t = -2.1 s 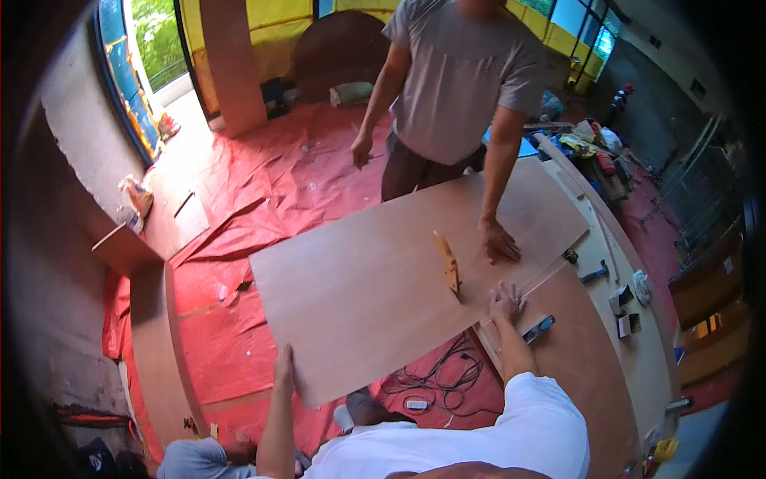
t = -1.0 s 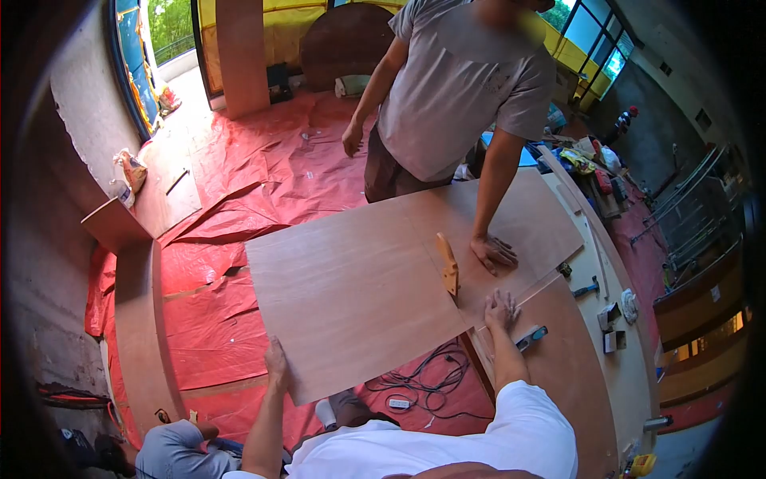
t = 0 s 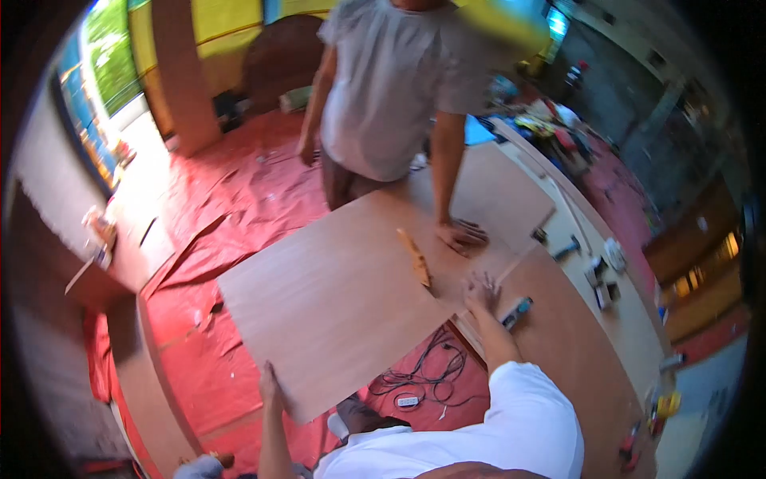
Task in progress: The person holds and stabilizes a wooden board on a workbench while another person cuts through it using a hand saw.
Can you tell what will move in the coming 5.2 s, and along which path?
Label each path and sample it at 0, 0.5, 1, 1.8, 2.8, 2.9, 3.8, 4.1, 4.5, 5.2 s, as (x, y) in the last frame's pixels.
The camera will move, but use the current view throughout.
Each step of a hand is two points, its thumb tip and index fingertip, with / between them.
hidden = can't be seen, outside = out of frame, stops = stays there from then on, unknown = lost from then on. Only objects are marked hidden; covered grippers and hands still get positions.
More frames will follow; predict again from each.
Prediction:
large plywood board: (389, 263) (394, 270) (393, 269) (374, 294) (367, 302) stops

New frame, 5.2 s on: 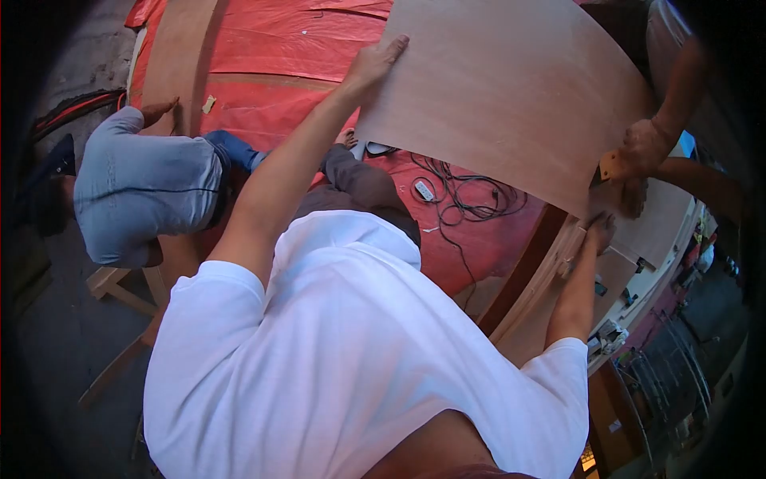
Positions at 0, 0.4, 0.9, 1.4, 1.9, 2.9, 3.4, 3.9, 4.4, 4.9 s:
large plywood board: (557, 113) (558, 116) (555, 109) (557, 113) (555, 111) (553, 112) (559, 114) (557, 116) (582, 119) (587, 136)

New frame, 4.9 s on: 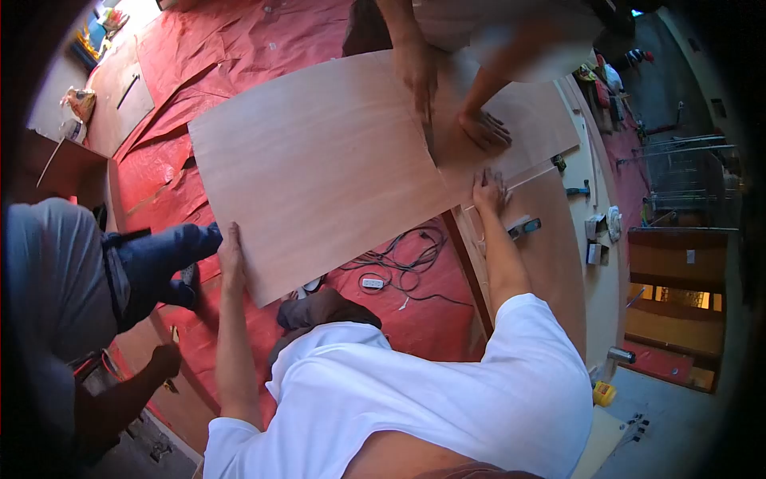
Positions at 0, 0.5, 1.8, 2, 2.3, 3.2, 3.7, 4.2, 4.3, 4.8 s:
large plywood board: (393, 153) (393, 153) (394, 138) (393, 138) (393, 138) (396, 139) (390, 143) (392, 144) (389, 147) (389, 151)

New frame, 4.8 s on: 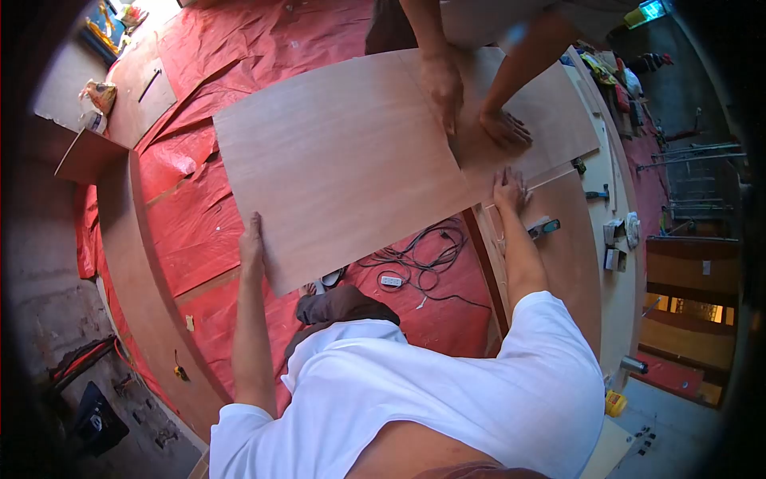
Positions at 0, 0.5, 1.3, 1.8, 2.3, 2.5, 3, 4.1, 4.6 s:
large plywood board: (412, 147) (411, 147) (398, 153) (397, 152) (393, 154) (392, 153) (393, 155) (438, 139) (414, 132)

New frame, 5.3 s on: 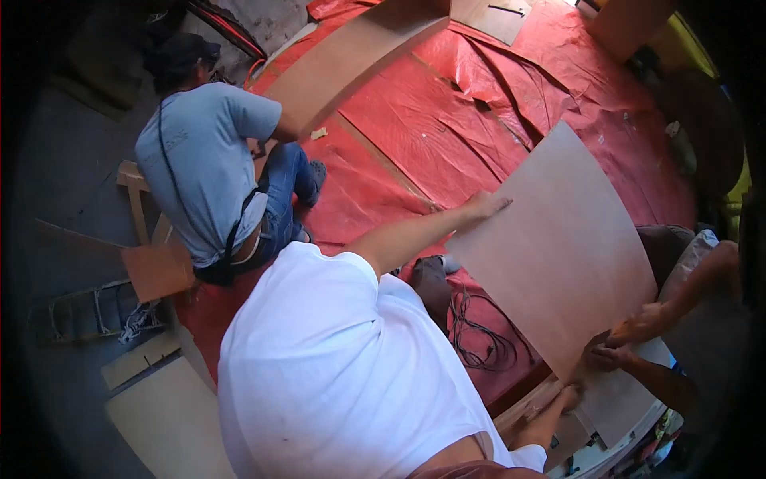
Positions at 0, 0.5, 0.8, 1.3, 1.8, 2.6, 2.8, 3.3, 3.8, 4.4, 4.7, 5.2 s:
large plywood board: (586, 299) (584, 298) (584, 296) (580, 284) (573, 285) (578, 301) (576, 300) (574, 297) (568, 310) (569, 315) (567, 312) (569, 306)
left hand: (511, 201)/(504, 209) (511, 199)/(504, 208) (506, 197)/(497, 203) (502, 181)/(498, 192) (500, 181)/(501, 188) (503, 189)/(498, 192) (503, 194)/(499, 200) (503, 190)/(496, 195) (505, 190)/(497, 195) (504, 188)/(495, 189) (505, 190)/(494, 192) (506, 191)/(497, 196)

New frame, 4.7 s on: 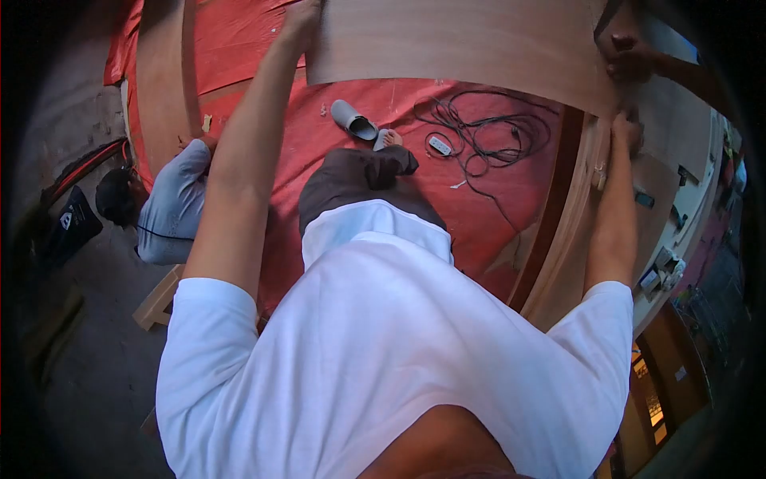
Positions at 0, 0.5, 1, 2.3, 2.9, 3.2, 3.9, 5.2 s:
large plywood board: (536, 32) (532, 25) (541, 27) (548, 9) (553, 9) (548, 6) (536, 28) (602, 20)
left hand: outside outside outside/(328, 0) outside outside/(333, 0) outside/(332, 0) outside outside

